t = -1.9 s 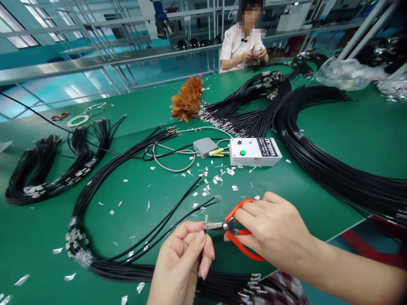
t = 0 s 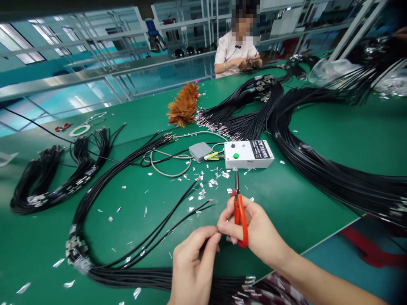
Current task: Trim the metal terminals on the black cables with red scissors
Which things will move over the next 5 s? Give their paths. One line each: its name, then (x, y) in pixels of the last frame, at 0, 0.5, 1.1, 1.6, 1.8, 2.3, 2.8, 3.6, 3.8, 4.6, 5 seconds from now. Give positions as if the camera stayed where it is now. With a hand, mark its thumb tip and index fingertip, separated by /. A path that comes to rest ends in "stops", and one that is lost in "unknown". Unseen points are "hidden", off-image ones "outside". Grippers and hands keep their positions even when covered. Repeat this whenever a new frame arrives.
red-handled scissors: (239, 210) (258, 191) (257, 202) (250, 216) (248, 213) (237, 221) (237, 219) (236, 215) (236, 215) (240, 213) (243, 210)
black cable with metal tip: (205, 243) (149, 214) hidden hidden hidden hidden hidden hidden hidden hidden hidden
black cable with metal tip: hidden hidden hidden (202, 249) (207, 244) (204, 237) (205, 233) (210, 234) (210, 233) (209, 231) (210, 230)
left hand: (220, 234)/(225, 239) (169, 212)/(170, 216) (195, 289)/(209, 283) (206, 251)/(200, 256) (217, 240)/(220, 249) (217, 233)/(221, 241) (218, 229)/(218, 239) (221, 230)/(222, 242) (219, 227)/(221, 239) (218, 225)/(219, 239) (218, 228)/(220, 234)
right hand: (215, 230)/(229, 217) (239, 195)/(245, 194) (239, 203)/(245, 202) (234, 222)/(237, 217) (229, 224)/(236, 216) (224, 232)/(229, 220) (222, 228)/(228, 221) (225, 222)/(225, 216) (224, 221)/(225, 216) (217, 223)/(228, 214) (220, 221)/(231, 212)

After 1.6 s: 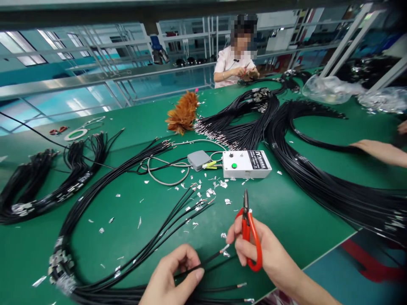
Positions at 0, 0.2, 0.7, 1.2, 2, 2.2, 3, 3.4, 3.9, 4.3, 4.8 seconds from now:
red-handled scissors: (249, 230) (246, 227) (236, 236) (236, 233) (234, 229) (234, 229) (239, 227) (242, 224) (244, 227) (236, 256) (241, 229)
black cable with metal tip: (198, 266) (204, 262) (201, 254) (203, 249) (208, 250) (207, 249) (207, 246) (207, 245) (198, 244) (202, 242) (204, 245)
left hand: (203, 269)/(197, 274) (215, 257)/(217, 267) (215, 248)/(219, 258) (216, 245)/(216, 256) (219, 246)/(220, 259) (217, 243)/(219, 255) (216, 241)/(216, 256) (215, 244)/(218, 250) (203, 237)/(204, 238) (206, 236)/(207, 238) (211, 237)/(210, 245)
right hand: (232, 237)/(235, 231) (228, 239)/(234, 231) (223, 249)/(227, 235) (220, 244)/(226, 235) (223, 237)/(223, 230) (222, 236)/(223, 230) (215, 238)/(226, 228) (218, 236)/(230, 226) (221, 236)/(231, 229) (223, 282)/(243, 261) (218, 243)/(230, 235)

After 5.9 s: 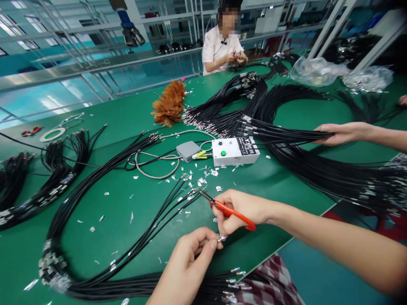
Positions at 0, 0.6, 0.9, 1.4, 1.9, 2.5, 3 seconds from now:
red-handled scissors: (224, 208) (244, 239) (233, 242) (230, 237) (228, 239) (222, 236) (222, 238)
black cable with metal tip: (209, 245) (192, 231) (195, 229) (197, 231) (194, 228) (191, 232) (192, 232)
left hand: (219, 237)/(222, 252) (198, 222)/(201, 232) (202, 221)/(203, 233) (203, 224)/(203, 236) (197, 222)/(198, 233) (195, 225)/(196, 239) (195, 225)/(198, 238)
right hand: (225, 236)/(223, 222) (221, 247)/(238, 238) (213, 256)/(237, 245) (210, 252)/(236, 239) (209, 246)/(233, 241) (202, 250)/(228, 238) (201, 247)/(226, 240)

